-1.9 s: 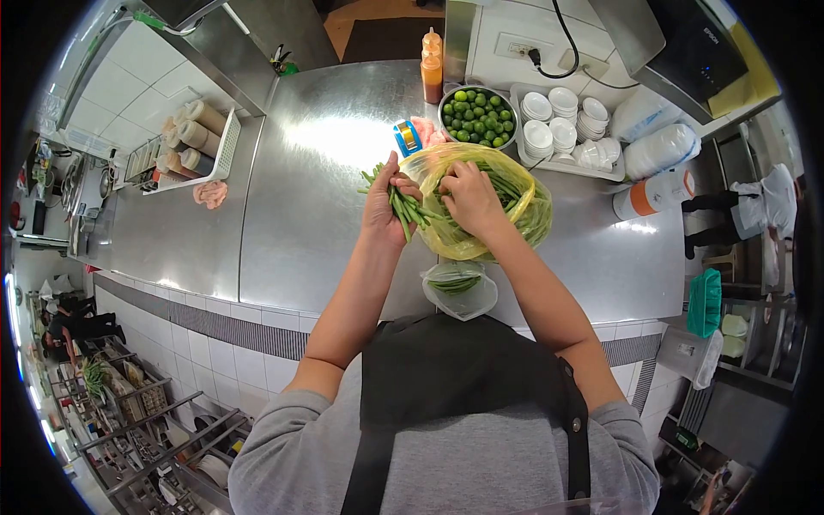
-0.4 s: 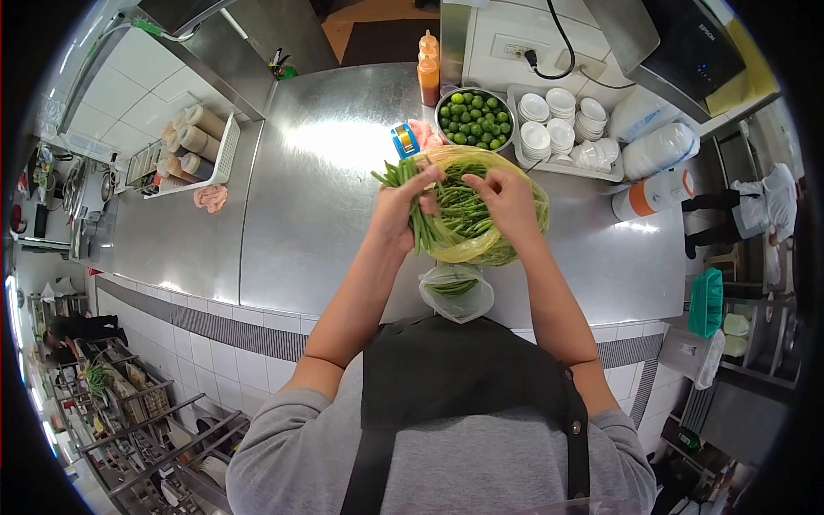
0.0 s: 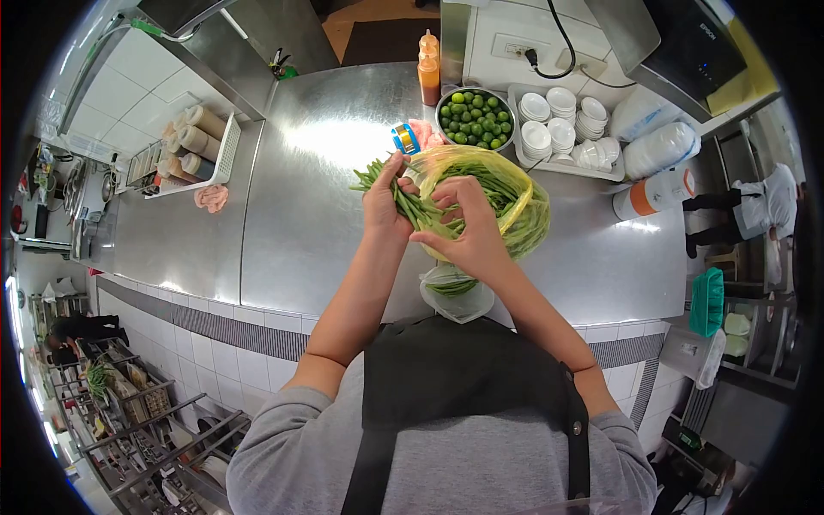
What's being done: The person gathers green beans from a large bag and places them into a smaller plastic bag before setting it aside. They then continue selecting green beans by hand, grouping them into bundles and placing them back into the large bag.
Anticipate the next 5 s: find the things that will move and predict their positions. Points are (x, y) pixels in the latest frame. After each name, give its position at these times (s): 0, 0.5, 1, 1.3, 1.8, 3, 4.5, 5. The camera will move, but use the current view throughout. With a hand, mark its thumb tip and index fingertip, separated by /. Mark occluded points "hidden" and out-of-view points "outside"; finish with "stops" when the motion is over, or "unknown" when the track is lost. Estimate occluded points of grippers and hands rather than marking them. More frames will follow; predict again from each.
bunch of green beans: (398, 194) (404, 188) (408, 197) (412, 194) (422, 187) (404, 187) (424, 188) (404, 187)
left hand: (397, 153)/(402, 157) (411, 161)/(415, 164) (404, 156)/(410, 173) (413, 161)/(415, 163) (453, 175)/(446, 169) (412, 154)/(411, 154) (452, 176)/(450, 172) (414, 158)/(412, 154)
right hand: (422, 219)/(433, 209) (420, 225)/(425, 215) (492, 170)/(490, 167) (455, 189)/(448, 187) (461, 163)/(457, 156) (446, 193)/(452, 193) (486, 180)/(487, 171) (453, 185)/(454, 179)

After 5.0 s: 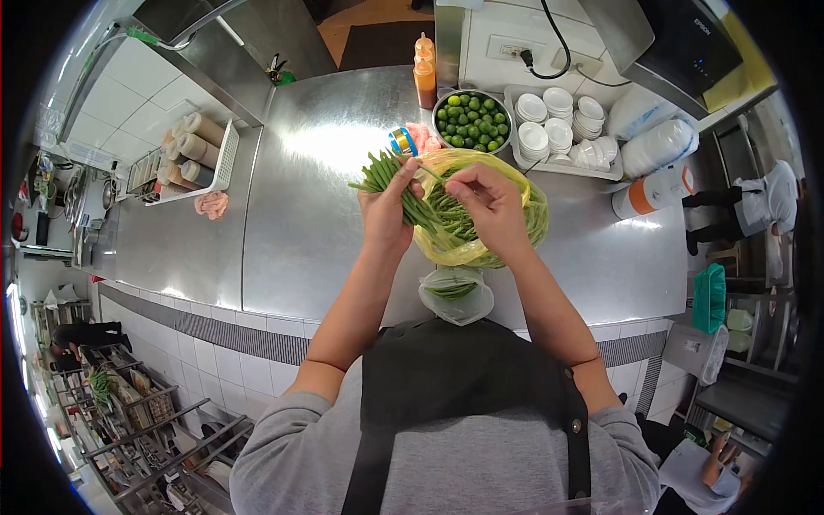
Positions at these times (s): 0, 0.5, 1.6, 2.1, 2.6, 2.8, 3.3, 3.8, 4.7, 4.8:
bunch of green beans: (400, 192) (405, 196) (418, 194) (396, 190) (390, 193) (388, 196) (425, 193) (430, 193) (394, 190) (391, 190)
left hand: (410, 163)/(408, 159) (406, 170)/(416, 160) (453, 184)/(445, 178) (399, 158)/(401, 157) (392, 162)/(392, 161) (399, 169)/(398, 168) (458, 190)/(448, 180) (464, 195)/(456, 186) (390, 161)/(397, 159) (389, 160)/(392, 157)
right hand: (449, 189)/(450, 183) (476, 189)/(485, 179) (497, 170)/(499, 165) (469, 191)/(466, 189) (450, 220)/(444, 213) (458, 203)/(455, 192) (461, 200)/(462, 180) (466, 193)/(464, 185) (447, 214)/(445, 215) (451, 209)/(449, 212)

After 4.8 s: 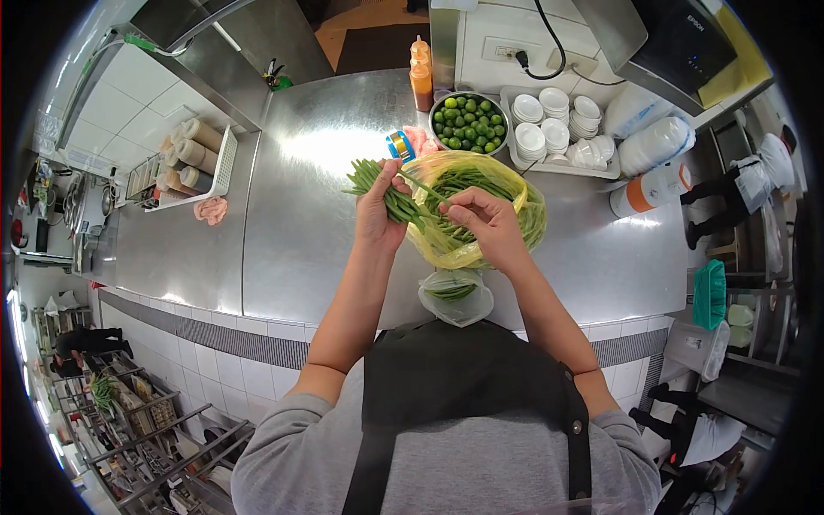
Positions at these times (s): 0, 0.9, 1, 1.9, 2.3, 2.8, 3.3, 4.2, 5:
bunch of green beans: (389, 193) (380, 204) (389, 215) (418, 198) (432, 185) (433, 194) (425, 184) (396, 185) (437, 198)
left hand: (386, 163)/(389, 161) (376, 176)/(375, 168) (378, 185)/(381, 177) (443, 176)/(439, 176) (467, 189)/(462, 172) (457, 202)/(451, 192) (447, 182)/(442, 174) (402, 154)/(405, 154) (467, 202)/(461, 191)
right hand: (449, 211)/(447, 214) (472, 199)/(483, 198) (478, 228)/(480, 222) (482, 208)/(476, 201) (477, 177)/(475, 172) (465, 178)/(467, 177) (479, 185)/(479, 183) (487, 177)/(480, 159) (475, 175)/(468, 173)

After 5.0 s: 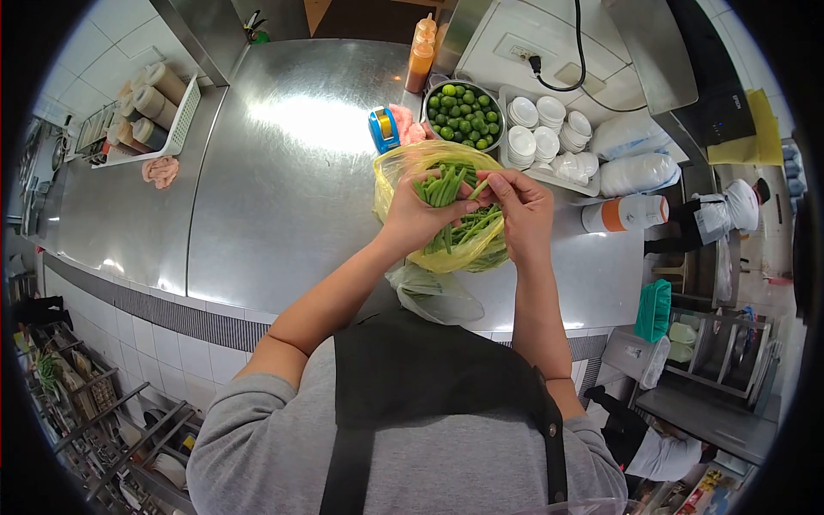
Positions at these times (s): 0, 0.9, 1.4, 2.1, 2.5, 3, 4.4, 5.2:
bunch of green beans: (440, 194) (410, 177) (406, 173) (436, 187) (422, 176) (428, 183) (415, 178) (416, 181)
left hand: (474, 205)/(468, 192) (430, 158)/(431, 147) (417, 149)/(420, 141) (470, 199)/(461, 178) (455, 177)/(447, 161) (459, 194)/(450, 170) (448, 171)/(438, 151) (440, 164)/(437, 158)
right hand: (489, 178)/(481, 174) (460, 216)/(460, 211) (467, 233)/(463, 229) (482, 189)/(485, 180) (481, 184)/(482, 170) (475, 177)/(480, 173) (465, 196)/(459, 201) (466, 203)/(467, 202)

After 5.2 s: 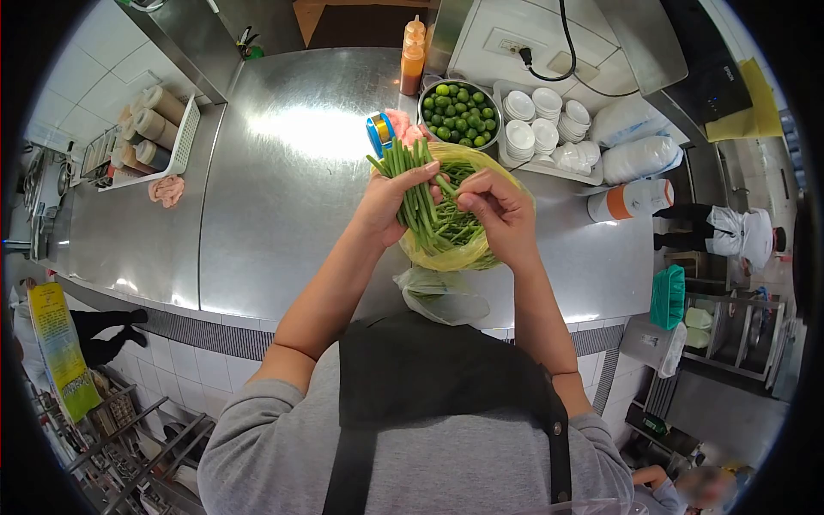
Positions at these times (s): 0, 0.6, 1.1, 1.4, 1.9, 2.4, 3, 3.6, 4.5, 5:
bunch of green beans: (412, 183) (408, 190) (415, 193) (418, 192) (433, 194) (438, 198) (401, 175) (393, 176) (431, 192) (451, 202)
left hand: (433, 164)/(431, 159) (425, 169)/(428, 163) (445, 181)/(440, 181) (446, 189)/(444, 182) (461, 204)/(456, 182) (464, 210)/(455, 187) (428, 163)/(421, 146) (402, 151)/(403, 140) (463, 203)/(456, 190) (458, 203)/(453, 188)
right hand: (461, 201)/(463, 200) (480, 181)/(482, 177) (468, 205)/(470, 195) (467, 204)/(471, 196) (464, 188)/(479, 172) (481, 184)/(485, 177) (472, 203)/(469, 187) (445, 228)/(438, 220) (476, 191)/(478, 190) (510, 216)/(505, 221)

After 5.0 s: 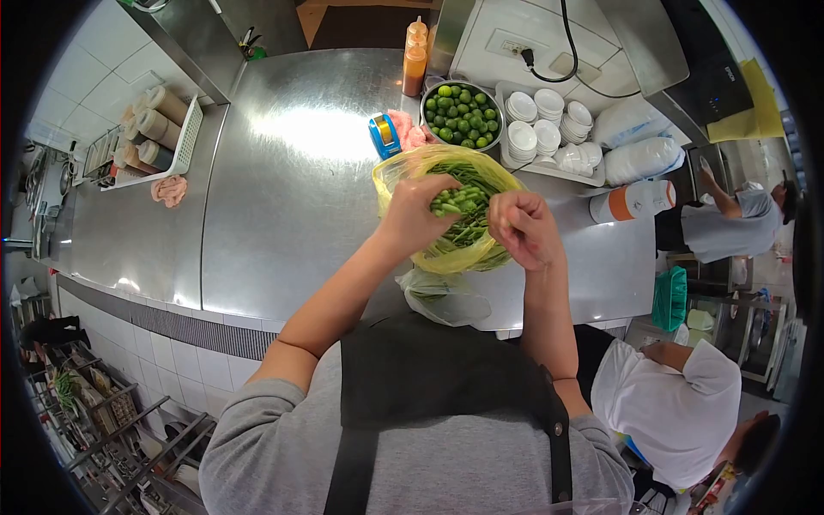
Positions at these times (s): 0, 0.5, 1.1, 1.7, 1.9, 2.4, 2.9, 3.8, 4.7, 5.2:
bunch of green beans: (453, 203) (404, 178) (401, 180) (436, 198) (425, 195) (404, 183) (412, 188) (438, 201) (401, 172) (407, 183)
left hand: (460, 204)/(455, 189) (434, 170)/(426, 159) (409, 155)/(408, 153) (467, 207)/(460, 178) (453, 196)/(447, 177) (418, 163)/(412, 156) (430, 179)/(427, 168) (470, 212)/(461, 200) (432, 167)/(422, 160) (414, 163)/(419, 158)
right hand: (511, 217)/(507, 222) (458, 223)/(456, 217) (469, 223)/(475, 214) (478, 174)/(479, 174) (486, 167)/(485, 171) (453, 209)/(453, 204) (484, 187)/(486, 179) (483, 193)/(484, 194) (468, 202)/(464, 206) (468, 207)/(468, 208)

